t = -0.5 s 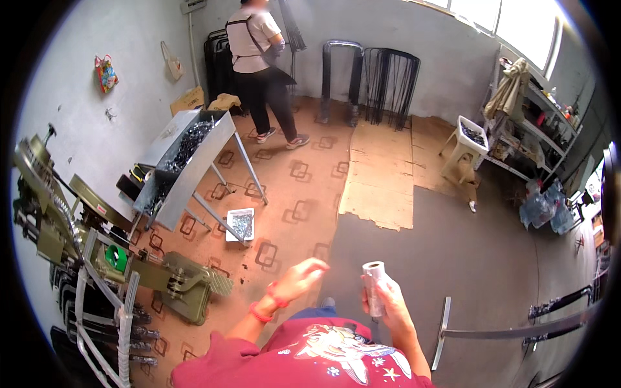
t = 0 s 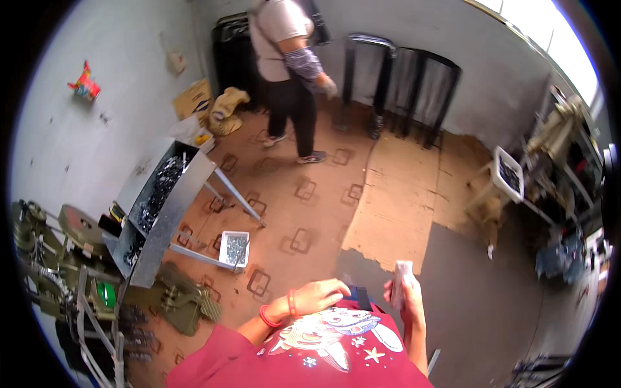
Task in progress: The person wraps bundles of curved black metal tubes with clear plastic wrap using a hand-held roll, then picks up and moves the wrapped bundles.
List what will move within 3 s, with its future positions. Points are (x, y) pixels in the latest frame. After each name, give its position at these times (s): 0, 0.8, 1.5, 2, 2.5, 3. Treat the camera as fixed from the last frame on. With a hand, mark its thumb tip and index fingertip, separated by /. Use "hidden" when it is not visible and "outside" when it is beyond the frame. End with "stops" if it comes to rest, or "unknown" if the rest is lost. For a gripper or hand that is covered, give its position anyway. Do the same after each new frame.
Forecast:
roll of clear plastic wrap: (401, 284) (263, 82) (260, 66) (281, 43) (283, 42) (261, 45)
left hand: (339, 296)/(346, 292) (259, 88)/(256, 88) (245, 70)/(247, 71) (266, 50)/(268, 52) (258, 55)/(258, 54) (266, 47)/(266, 46)
right hand: (401, 278)/(393, 274) (265, 75)/(262, 79) (263, 58)/(258, 65) (280, 39)/(282, 41) (279, 42)/(280, 43) (259, 46)/(260, 45)

